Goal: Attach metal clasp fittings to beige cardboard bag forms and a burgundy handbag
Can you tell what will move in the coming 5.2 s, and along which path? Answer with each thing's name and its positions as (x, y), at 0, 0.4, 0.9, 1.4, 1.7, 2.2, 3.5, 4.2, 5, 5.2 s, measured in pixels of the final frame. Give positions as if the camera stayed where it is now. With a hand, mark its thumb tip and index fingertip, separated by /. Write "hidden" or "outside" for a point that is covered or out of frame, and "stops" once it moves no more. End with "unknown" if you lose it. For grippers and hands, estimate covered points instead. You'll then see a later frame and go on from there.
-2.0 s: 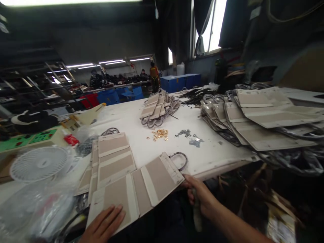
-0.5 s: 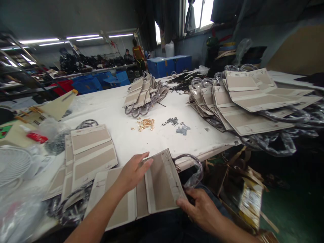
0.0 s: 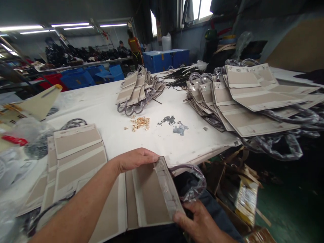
beige and burgundy handbag panel: (131, 200) (131, 199) (123, 205) (124, 210) (126, 205) (127, 199) (126, 203) stops
wooden-handled hand tool: hidden (184, 230) (186, 223) (203, 176) (200, 174) (199, 172) hidden hidden hidden hidden
left hand: (160, 158)/(164, 163) (159, 157)/(162, 148) (161, 160)/(162, 153) (158, 163)/(159, 164) (159, 176)/(160, 165) (157, 174)/(160, 162) (158, 176)/(158, 163) stops
right hand: (174, 214)/(171, 211) (174, 202)/(171, 213) (172, 200)/(173, 212) (169, 170)/(167, 166) (168, 168)/(166, 162) (166, 168)/(164, 161) (174, 132)/(173, 132) (161, 164)/(158, 166) (161, 162)/(162, 162) (162, 163)/(163, 163)

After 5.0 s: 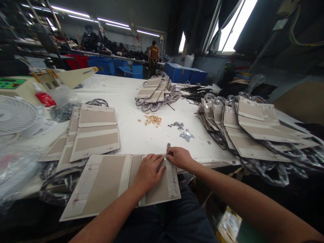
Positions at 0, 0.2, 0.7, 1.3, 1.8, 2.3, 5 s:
wooden-handled hand tool: hidden hidden hidden hidden hidden (174, 152) (166, 150)
left hand: (164, 166)/(165, 157) (164, 166)/(165, 157) (164, 164)/(166, 157) (166, 159)/(167, 157) stops
right hand: (167, 156)/(168, 156) (168, 156)/(168, 158) (171, 157)/(167, 157) (172, 157)/(169, 157) (173, 157)/(171, 157) (173, 158)/(171, 157) (166, 136)/(170, 150)

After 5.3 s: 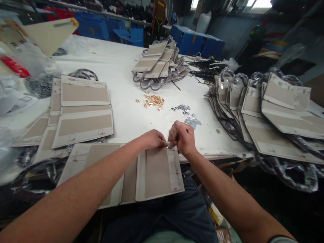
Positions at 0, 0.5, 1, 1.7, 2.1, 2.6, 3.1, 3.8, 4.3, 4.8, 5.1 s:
beige and burgundy handbag panel: (129, 174) (132, 174) (130, 175) (131, 170) (130, 168) (130, 167) (130, 164) (128, 167) (129, 168) stops
wooden-handled hand tool: (173, 141) (178, 142) (179, 142) (178, 139) (177, 140) (178, 155) (182, 141) (174, 105) (176, 105) (182, 150) (179, 154)
small dark metal washer plate: hidden hidden hidden hidden hidden hidden hidden hidden (174, 111) (173, 159) (171, 164)
left hand: (168, 146)/(164, 147) (167, 143)/(166, 140) (158, 188)/(173, 170) (151, 186)/(172, 168) (156, 185)/(173, 166) (161, 185)/(173, 166) (161, 183)/(171, 166) (168, 188)/(170, 167) (164, 186)/(173, 168) stops
right hand: (179, 120)/(178, 139) (172, 150)/(176, 147) (173, 149)/(175, 146) (175, 147)/(173, 144) (174, 147)/(173, 144) (176, 161)/(172, 157) (176, 145)/(173, 143) (173, 110)/(172, 108) (174, 112)/(175, 110) (174, 158)/(175, 157) (172, 162)/(173, 162)

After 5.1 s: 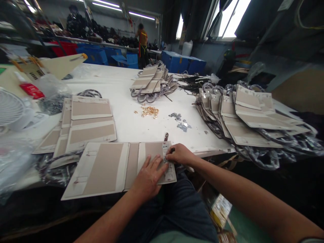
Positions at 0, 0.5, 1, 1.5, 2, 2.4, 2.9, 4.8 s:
beige and burgundy handbag panel: (131, 167) (132, 166) (131, 166) (132, 166) (132, 165) (132, 166) (131, 165) (178, 197)
wooden-handled hand tool: (172, 151) (171, 151) (173, 150) (176, 148) (167, 145) (159, 148) (168, 146) (227, 162)
left hand: (162, 180)/(168, 164) (162, 180)/(169, 162) (163, 180)/(169, 162) (164, 179)/(169, 163) (163, 180)/(169, 162) (163, 181)/(168, 163) (161, 182)/(168, 164) (149, 176)/(132, 142)
right hand: (167, 158)/(168, 157) (168, 157)/(168, 157) (169, 155)/(169, 155) (182, 128)/(185, 140) (160, 138)/(166, 151) (150, 140)/(161, 152) (169, 134)/(173, 151) (210, 164)/(207, 133)

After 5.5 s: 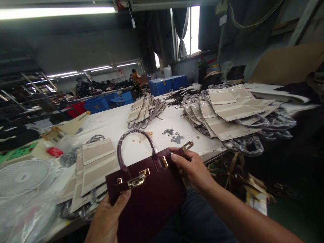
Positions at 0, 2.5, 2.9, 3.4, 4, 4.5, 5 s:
beige and burgundy handbag panel: (148, 197) (94, 232) (123, 213) (138, 220) (174, 186) (178, 177) (180, 176)
wooden-handled hand tool: (185, 180) hidden (160, 184) (155, 169) (152, 161) (154, 157) (151, 164)
rectangular silver backing plate: hidden hidden hidden hidden (161, 211) (165, 201) (165, 201)
small dark metal washer plate: hidden hidden (118, 182) (115, 196) (155, 190) (157, 181) (157, 180)
left hand: (134, 189)/(127, 175) (126, 220)/(114, 194) (130, 212)/(106, 191) (89, 216)/(96, 178) (152, 192)/(158, 190) (156, 183)/(159, 184) (156, 181)/(159, 182)
right hand: (171, 155)/(167, 151) outside/(115, 195) (141, 194)/(143, 177) (147, 156)/(142, 152) (155, 172)/(153, 172) (153, 164)/(152, 162) (154, 152)/(156, 161)

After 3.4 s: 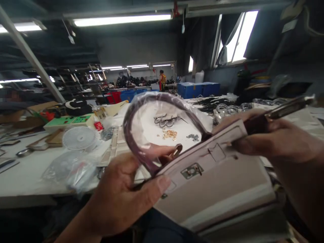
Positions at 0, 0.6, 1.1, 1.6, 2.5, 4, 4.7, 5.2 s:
beige and burgundy handbag panel: (223, 199) (200, 190) (204, 183) (205, 183) (204, 181) (210, 185) (206, 184) (207, 184)
wooden-handled hand tool: (187, 166) (179, 157) (178, 155) (183, 160) (170, 163) (185, 163) (206, 177) (203, 175)
rectangular silver backing plate: hidden (176, 205) (179, 195) (180, 194) (179, 194) (178, 190) stops
small dark metal washer plate: (191, 171) (178, 185) (179, 178) (179, 177) (178, 178) (179, 175) stops
left hand: (168, 179)/(168, 152) (177, 186)/(180, 187) (179, 179)/(180, 182) (179, 178)/(180, 180) (179, 177)/(180, 179) (167, 179)/(162, 177) (178, 173)/(177, 163) (178, 173)/(178, 163)
right hand: (233, 147)/(217, 142) (181, 169)/(178, 168) (177, 161)/(176, 159) (188, 149)/(188, 158) (163, 153)/(170, 163) (182, 163)/(182, 164) (184, 164)/(184, 168) (182, 165)/(181, 165)

